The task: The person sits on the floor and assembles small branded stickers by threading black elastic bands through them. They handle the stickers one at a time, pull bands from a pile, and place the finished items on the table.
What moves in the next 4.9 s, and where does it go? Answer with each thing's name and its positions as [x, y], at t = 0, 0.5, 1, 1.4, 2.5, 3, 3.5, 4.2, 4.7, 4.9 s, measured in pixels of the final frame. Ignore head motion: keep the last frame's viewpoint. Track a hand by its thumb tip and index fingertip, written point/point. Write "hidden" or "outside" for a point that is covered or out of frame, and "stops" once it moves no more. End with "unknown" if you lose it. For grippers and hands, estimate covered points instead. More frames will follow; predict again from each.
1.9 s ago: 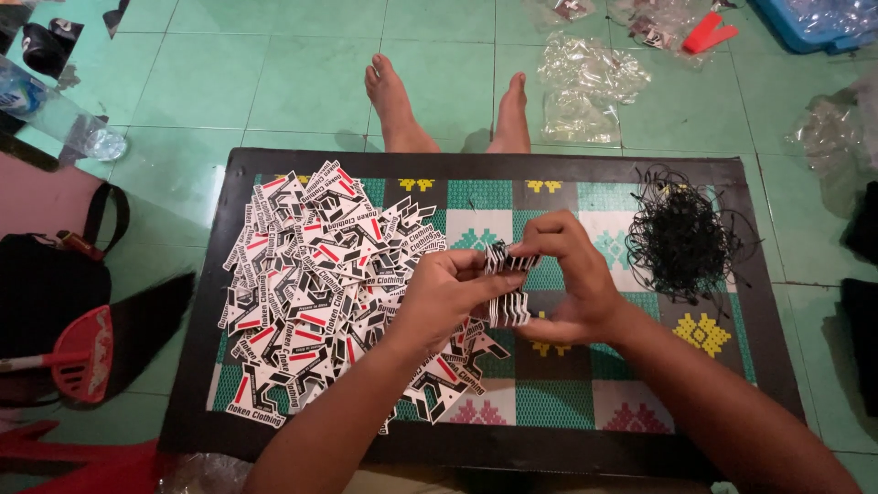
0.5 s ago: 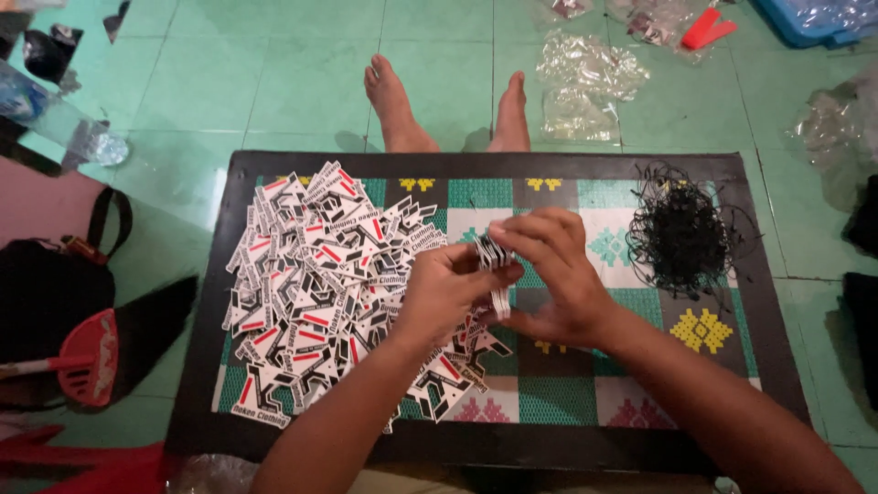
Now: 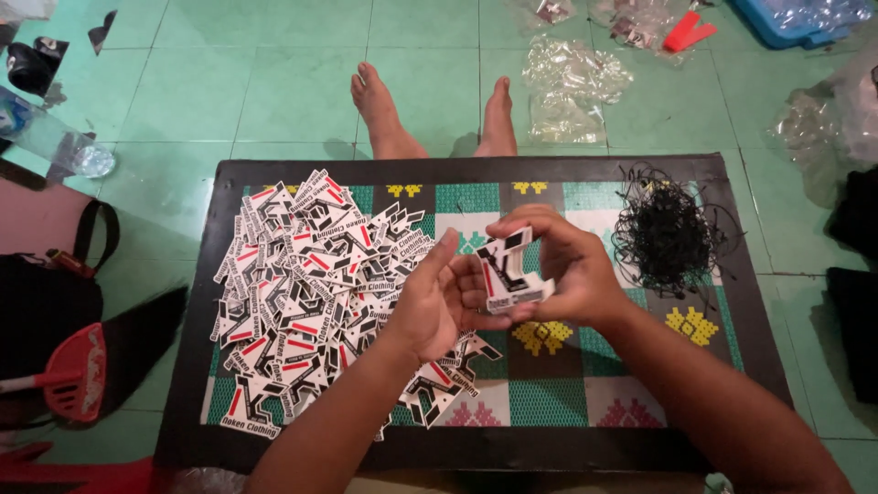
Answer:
stack of branded stickers: [512, 272] [520, 285] [526, 262] [521, 269] [509, 305] [511, 280] [489, 261] [492, 278] [492, 306] [496, 314]
left hand: [447, 232]/[494, 276] [458, 235]/[475, 246] [482, 267]/[474, 239] [489, 262]/[506, 251] [468, 274]/[515, 282] [494, 278]/[504, 277] [499, 266]/[472, 282] [494, 301]/[466, 300] [502, 306]/[464, 313] [510, 299]/[474, 318]
right hand: [508, 319]/[504, 233] [550, 330]/[500, 247] [558, 298]/[509, 221] [556, 300]/[504, 227] [556, 336]/[486, 267] [550, 300]/[471, 237] [487, 282]/[500, 248] [513, 290]/[484, 244] [504, 328]/[492, 281] [510, 335]/[508, 285]

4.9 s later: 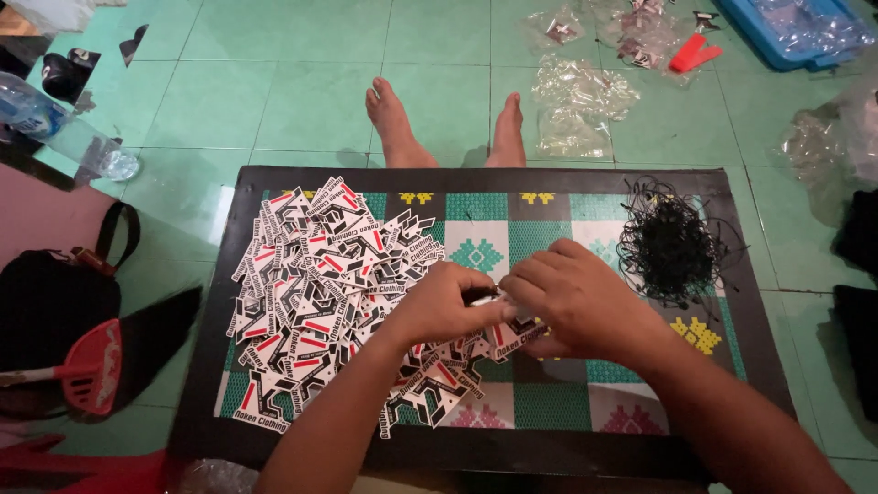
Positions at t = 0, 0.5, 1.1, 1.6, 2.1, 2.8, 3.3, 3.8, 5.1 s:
stack of branded stickers: [505, 318] [524, 275] [523, 299] [523, 298] [520, 309] [517, 299] [519, 303] [522, 300] [504, 252]
left hand: [519, 304]/[483, 321] [496, 278]/[504, 293] [503, 290]/[532, 284] [491, 291]/[511, 291] [514, 315]/[531, 302] [513, 303]/[525, 283] [516, 305]/[524, 290] [517, 306]/[523, 302] [487, 258]/[462, 224]
right hand: [517, 341]/[516, 291] [527, 311]/[533, 241] [529, 335]/[522, 259] [530, 328]/[520, 258] [528, 334]/[513, 267] [519, 352]/[504, 259] [507, 336]/[493, 269] [499, 336]/[492, 265] [523, 288]/[527, 213]

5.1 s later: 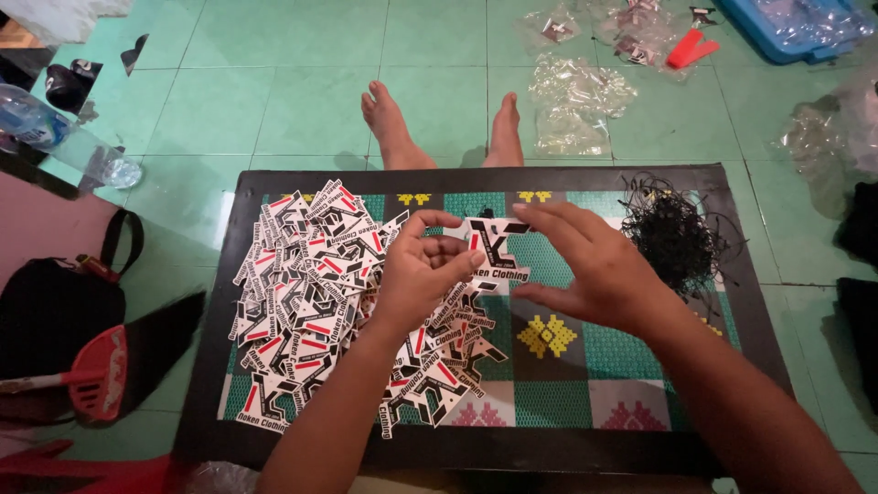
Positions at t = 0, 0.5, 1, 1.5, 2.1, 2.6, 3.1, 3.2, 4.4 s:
stack of branded stickers: [497, 251] [502, 253] [500, 259] [490, 254] [465, 108] [442, 186] [445, 190] [444, 188] [447, 178]
left hand: [479, 258]/[455, 225] [488, 266]/[474, 220] [488, 273]/[477, 226] [475, 265]/[466, 226] [377, 209]/[383, 194] [365, 206]/[353, 191] [379, 207]/[356, 192] [374, 207]/[352, 192] [358, 201]/[340, 188]
right hand: [516, 287]/[517, 212] [527, 279]/[519, 217] [516, 290]/[509, 222] [503, 284]/[496, 233] [474, 152]/[486, 92] [451, 212]/[445, 167] [453, 217]/[446, 170] [450, 220]/[445, 166] [467, 196]/[470, 136]

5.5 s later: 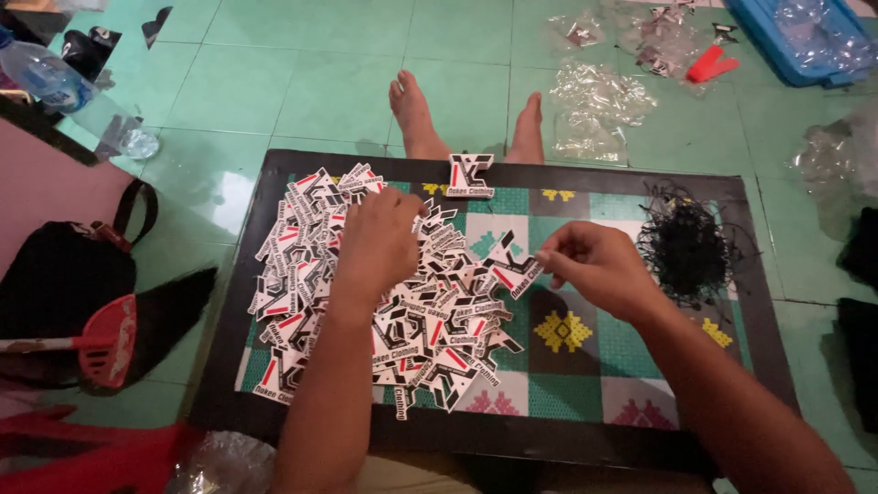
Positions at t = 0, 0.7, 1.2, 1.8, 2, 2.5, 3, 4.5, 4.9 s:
single branded sticker: [513, 266] [575, 272] [585, 272] [586, 283] [587, 283] [594, 284] [572, 254] [558, 239] [572, 263]
black elastic band: hidden hidden hidden hidden [704, 208] [760, 211] [597, 300] [585, 296] [594, 279]
left hand: [411, 238]/[421, 216] [562, 280]/[553, 281] [571, 285]/[560, 286] [571, 295]/[562, 293] [570, 297]/[564, 294] [584, 290]/[575, 299] [559, 258]/[562, 259] [544, 245]/[554, 239] [562, 266]/[559, 273]
right hand: [544, 259]/[544, 254] [663, 232]/[667, 225] [718, 226]/[709, 213] [703, 222]/[706, 219] [717, 213]/[718, 208] [817, 210]/[807, 213] [609, 308]/[601, 308] [591, 302]/[596, 282] [602, 289]/[602, 275]

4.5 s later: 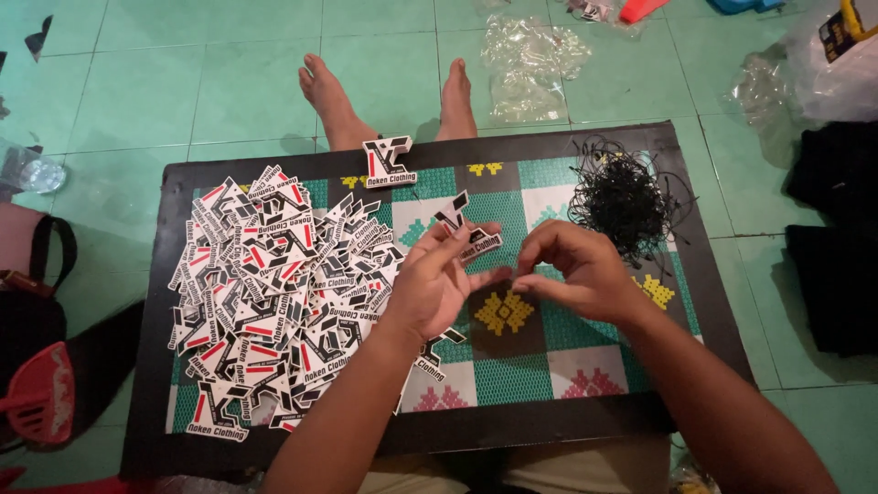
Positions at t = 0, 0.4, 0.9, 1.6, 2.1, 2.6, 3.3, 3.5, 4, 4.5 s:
single branded sticker: [466, 228] [489, 249] [493, 281] [499, 304] [511, 306] [474, 241] [501, 247] [499, 247] [505, 253] [510, 251]
black elastic band: [513, 279] [517, 261] [521, 261] [504, 270] [505, 269] [521, 268] [510, 258] stops
left hand: [465, 231]/[476, 223] [488, 250]/[489, 256] [497, 287]/[499, 281] [499, 314]/[501, 304] [503, 315]/[507, 304] [483, 245]/[470, 250] [494, 254]/[499, 244] [493, 252]/[497, 244] [503, 261]/[505, 250] [501, 267]/[502, 258]
right hand: [520, 284]/[523, 262] [527, 270]/[524, 256] [533, 262]/[517, 249] [506, 286]/[501, 269] [510, 272]/[510, 264] [520, 263]/[525, 260] [512, 262]/[513, 263] [512, 263]/[514, 263] [514, 254]/[518, 254] [518, 245]/[548, 222]

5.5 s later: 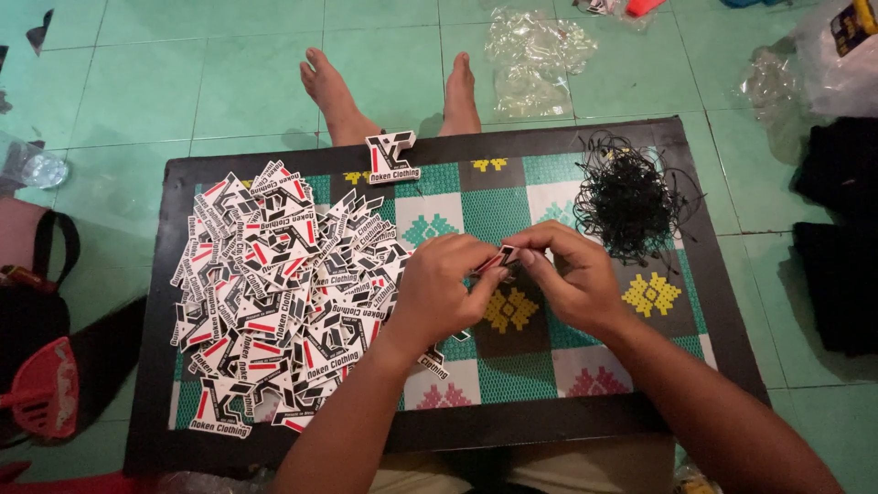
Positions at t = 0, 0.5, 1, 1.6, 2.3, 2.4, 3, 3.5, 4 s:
single branded sticker: [501, 258] [509, 258] [505, 263] [500, 265] [500, 261] [505, 268] [500, 257] [463, 141] [455, 159]
black elastic band: [514, 258] [521, 254] [551, 232] [548, 221] [536, 243] [535, 248] [528, 245] [474, 122] [461, 141]
left hand: [502, 268]/[500, 263] [504, 269]/[501, 265] [498, 271]/[494, 267] [497, 271]/[505, 250] [499, 270]/[500, 232] [501, 278]/[504, 226] [495, 280]/[493, 234] [419, 230]/[407, 203] [406, 231]/[390, 196]
right hand: [522, 250]/[507, 240] [525, 253]/[517, 228] [577, 208]/[580, 185] [594, 187]/[607, 179] [552, 227]/[507, 217] [541, 231]/[497, 222] [534, 239]/[531, 196] [477, 111]/[468, 70] [460, 132]/[448, 93]

